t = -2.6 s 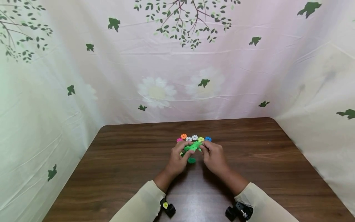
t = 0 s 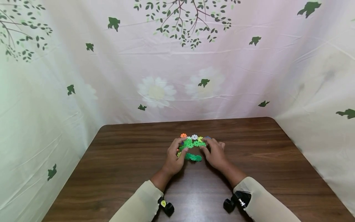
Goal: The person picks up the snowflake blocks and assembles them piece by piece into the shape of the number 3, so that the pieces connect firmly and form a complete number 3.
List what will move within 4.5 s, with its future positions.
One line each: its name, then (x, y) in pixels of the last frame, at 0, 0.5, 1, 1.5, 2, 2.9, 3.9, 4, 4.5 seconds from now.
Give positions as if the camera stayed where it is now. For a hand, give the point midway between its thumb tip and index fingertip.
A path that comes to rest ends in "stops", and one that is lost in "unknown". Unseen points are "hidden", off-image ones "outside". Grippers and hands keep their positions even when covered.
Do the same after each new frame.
right hand: (204, 145) (202, 143) (202, 141) (201, 142) (200, 143) (205, 140) (210, 146) stops

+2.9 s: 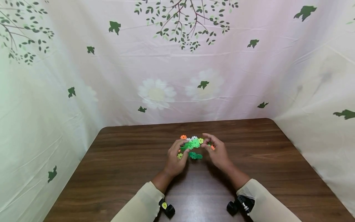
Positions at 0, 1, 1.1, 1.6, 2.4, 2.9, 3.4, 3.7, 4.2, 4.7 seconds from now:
green snowflake block: (207, 146) (207, 146) (207, 146) (207, 146) (206, 147) (204, 143) (202, 142) (200, 143) stops
right hand: (205, 141) (210, 147) (210, 148) (210, 148) (209, 148) (207, 146) (206, 145) (205, 147) (203, 148) (202, 148)

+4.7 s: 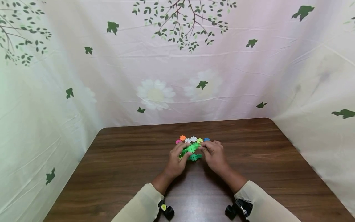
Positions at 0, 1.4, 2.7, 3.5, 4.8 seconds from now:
left hand: (194, 150) (188, 143) stops
right hand: (201, 149) (201, 143) (197, 146) (198, 147) (196, 142)

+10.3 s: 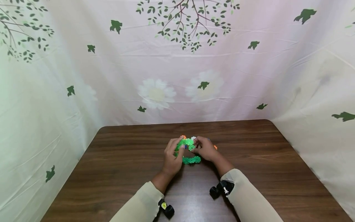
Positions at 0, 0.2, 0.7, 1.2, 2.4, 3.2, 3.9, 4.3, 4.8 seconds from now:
green snowflake block chain: (180, 146) (179, 145) (181, 145) (181, 145) (185, 146) (186, 147) (185, 146) (174, 144) (172, 145)
green snowflake block: (191, 147) (193, 147) (197, 144) (199, 140) (198, 141) (199, 142) (199, 139) (187, 131) (178, 131)
right hand: (196, 149) (196, 149) (202, 146) (203, 142) (201, 144) (200, 145) (201, 139) (204, 135) (204, 136)

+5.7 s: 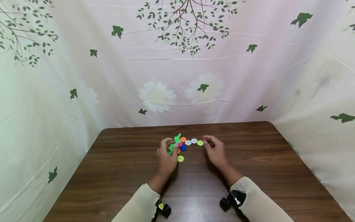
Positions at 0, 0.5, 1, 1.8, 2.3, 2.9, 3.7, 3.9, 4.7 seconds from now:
green snowflake block chain: (172, 147) (173, 149) (173, 151) (173, 152) (174, 153) (177, 154) (178, 155) stops
green snowflake block: (179, 136) (178, 135) (178, 135) (179, 137) (179, 137) (182, 139) (183, 140) stops
orange snowflake block: hidden hidden hidden (214, 148) (205, 144) (196, 146) (192, 148) stops
left hand: (178, 143) (180, 145) (180, 147) (181, 148) (182, 149) (185, 151) (189, 151) stops
right hand: (207, 140) (209, 142) (210, 144) (216, 149) (206, 148) (198, 149) (194, 152) stops

